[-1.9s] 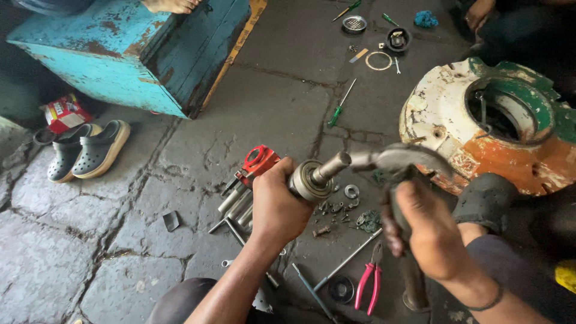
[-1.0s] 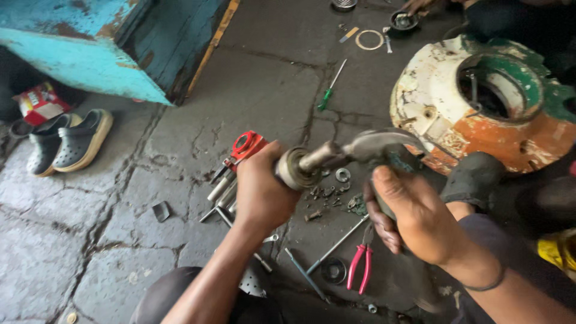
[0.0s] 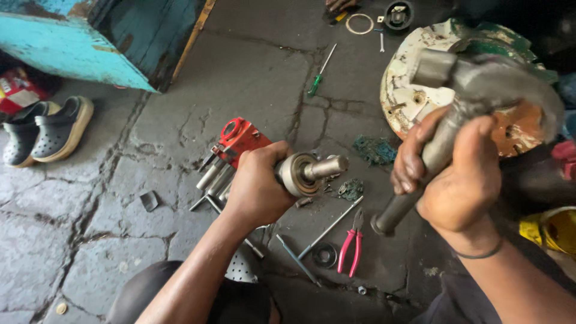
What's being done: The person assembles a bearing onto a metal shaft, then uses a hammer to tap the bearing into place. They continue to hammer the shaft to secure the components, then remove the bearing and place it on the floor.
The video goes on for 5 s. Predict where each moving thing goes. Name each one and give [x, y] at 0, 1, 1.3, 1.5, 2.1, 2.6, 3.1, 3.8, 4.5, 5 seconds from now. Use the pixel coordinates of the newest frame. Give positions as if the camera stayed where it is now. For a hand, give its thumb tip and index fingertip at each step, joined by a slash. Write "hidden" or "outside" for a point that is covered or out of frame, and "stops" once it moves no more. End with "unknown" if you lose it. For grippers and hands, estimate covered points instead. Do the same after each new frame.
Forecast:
metal crankshaft with bearing: [279, 177] [259, 179] [279, 182] [285, 191] [285, 195] [278, 197] [273, 171] [276, 168] [322, 178] [348, 197]
steel claw hammer: [445, 137] [390, 172] [421, 159] [390, 183] [363, 252] [359, 199] [357, 278] [349, 231] [373, 177] [404, 167]
left hand: [310, 186]/[296, 171] [289, 182]/[279, 165] [299, 158]/[286, 159] [289, 160]/[288, 153] [285, 151]/[295, 148] [280, 146]/[291, 145] [281, 146]/[284, 139] [283, 147]/[281, 131] [338, 185]/[314, 164] [346, 217]/[355, 219]
right hand: [470, 124]/[411, 142] [410, 149]/[377, 166] [416, 144]/[410, 155] [375, 178]/[371, 167] [342, 241]/[342, 212] [360, 209]/[360, 190] [353, 247]/[349, 240] [350, 235]/[354, 213] [351, 151]/[356, 153] [379, 135]/[380, 137]

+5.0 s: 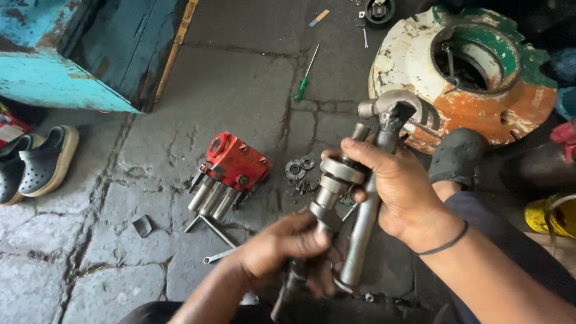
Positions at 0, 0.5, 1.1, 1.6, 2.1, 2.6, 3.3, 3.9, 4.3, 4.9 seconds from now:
metal crankshaft with bearing: [324, 212] [286, 200] [276, 208] [273, 207] [272, 208] [260, 203] [266, 200] stops
steel claw hammer: [376, 176] [375, 186] [371, 168] [337, 243] [341, 266] [357, 158] [339, 191] [344, 243] [333, 192] [335, 226]
left hand: [322, 234]/[335, 232] [300, 211]/[295, 210] [287, 200]/[280, 201] [285, 209]/[282, 172] [284, 208]/[273, 159] [269, 201]/[257, 153] [267, 199]/[263, 155] [275, 199]/[266, 150] [269, 197]/[259, 150] [273, 201]/[267, 147]
right hand: [348, 146]/[350, 147] [355, 165]/[349, 157] [356, 183]/[361, 164] [337, 254]/[345, 225] [322, 246]/[330, 226] [347, 186]/[365, 173] [334, 221]/[352, 206] [322, 226]/[337, 205] [326, 222]/[343, 207] [341, 244]/[349, 231]

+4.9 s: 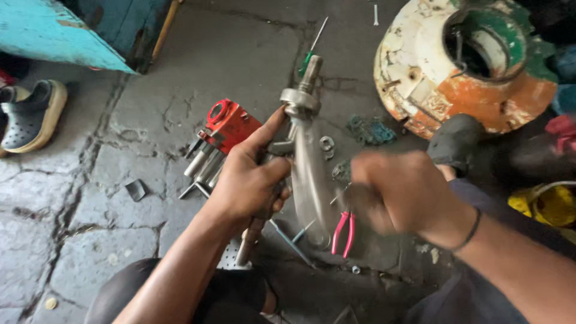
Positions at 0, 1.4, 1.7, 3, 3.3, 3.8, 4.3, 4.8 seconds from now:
metal crankshaft with bearing: [279, 162] [310, 148] [333, 149] [267, 164] [269, 162] [275, 161] [261, 149] [248, 145]
steel claw hammer: [353, 193] hidden hidden [391, 129] [389, 147] [388, 149] [387, 144] [364, 159]
left hand: [290, 166]/[286, 111] [315, 162]/[310, 111] [333, 166]/[322, 128] [303, 152]/[293, 149] [306, 149]/[287, 156] [311, 152]/[287, 160] [297, 137]/[273, 137] [238, 93]/[237, 114]

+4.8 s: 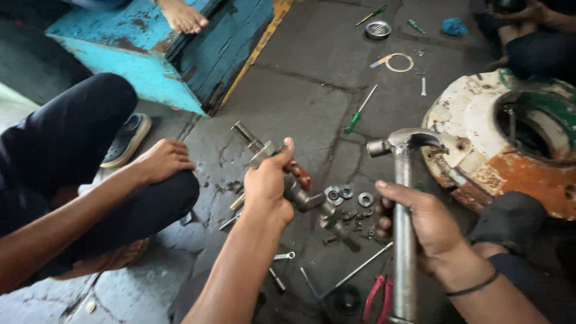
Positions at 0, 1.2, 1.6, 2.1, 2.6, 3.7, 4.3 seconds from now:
metal crankshaft with bearing: [294, 188] [289, 182] [326, 161] [323, 159] [322, 164] [327, 212] [331, 209]
steel claw hammer: [403, 216] [410, 227] [416, 219] [407, 220] [404, 209] [392, 206] [373, 220]
left hand: [292, 142]/[288, 160] [321, 154]/[240, 108] [350, 145]/[279, 85] [336, 151]/[277, 89] [351, 155]/[294, 89] [358, 170]/[342, 174] [317, 146]/[336, 163]
right hand: [385, 184]/[387, 201] [388, 196]/[393, 208] [395, 195]/[400, 206] [388, 194]/[392, 204] [382, 199]/[384, 204] [371, 196]/[362, 202] [358, 203]/[358, 226]

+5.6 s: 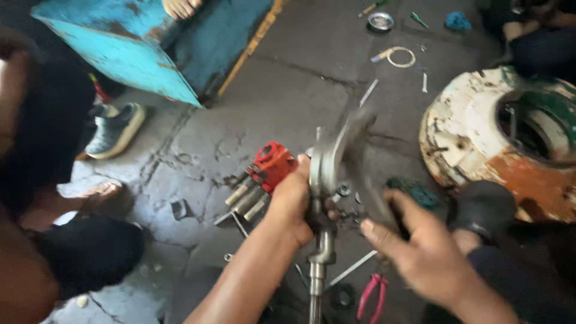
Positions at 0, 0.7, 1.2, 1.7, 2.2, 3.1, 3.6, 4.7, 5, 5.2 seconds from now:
metal crankshaft with bearing: [321, 225] [308, 221] [309, 219] [307, 215] [301, 214] [308, 217] [306, 221] [304, 210] [301, 208] [303, 205]
steel claw hammer: [369, 198] [376, 219] [417, 309] [383, 193] [389, 277] [381, 207] [382, 239] [402, 203] [382, 188] [415, 225]
left hand: [304, 154]/[324, 173] [298, 154]/[322, 167] [298, 150]/[316, 167] [300, 150]/[312, 163] [297, 150]/[313, 165] [303, 149]/[319, 165] [304, 156]/[319, 170] [302, 142]/[313, 161] [295, 148]/[309, 164] [288, 148]/[300, 161]
right hand: [370, 232]/[371, 213] [386, 247]/[398, 222] [394, 271]/[403, 256] [388, 226]/[413, 213] [385, 256]/[402, 237] [390, 247]/[410, 235] [377, 253]/[406, 237] [398, 216]/[422, 208] [390, 219]/[416, 206] [407, 228]/[420, 215]

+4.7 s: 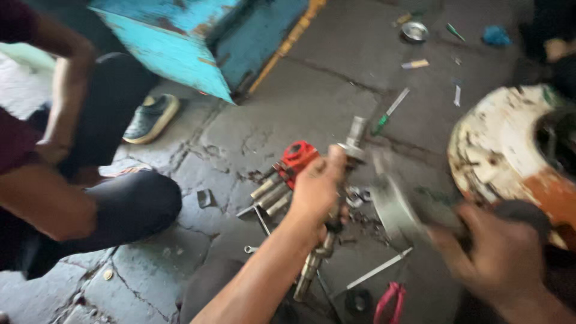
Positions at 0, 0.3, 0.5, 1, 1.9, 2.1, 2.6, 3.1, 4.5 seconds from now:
metal crankshaft with bearing: [332, 212] [329, 209] [331, 206] [334, 208] [327, 215] [324, 210] [328, 209] [328, 209] [344, 208]
steel claw hammer: [432, 214] [411, 197] [445, 238] [448, 236] [412, 223] outside [417, 205] outside [472, 188]
left hand: [337, 144]/[344, 163] [329, 149]/[339, 166] [321, 149]/[331, 163] [352, 169]/[347, 161] [331, 158]/[335, 163] [328, 158]/[333, 164] [337, 158]/[341, 165] [340, 159]/[343, 162] [371, 194]/[368, 181]
right hand: [427, 226]/[453, 221] [418, 229]/[445, 219] [438, 239]/[451, 227] [443, 253]/[454, 231] [422, 251]/[449, 239] [449, 283]/[470, 267] [419, 242]/[448, 227] [441, 272]/[450, 260] [463, 210]/[453, 224]

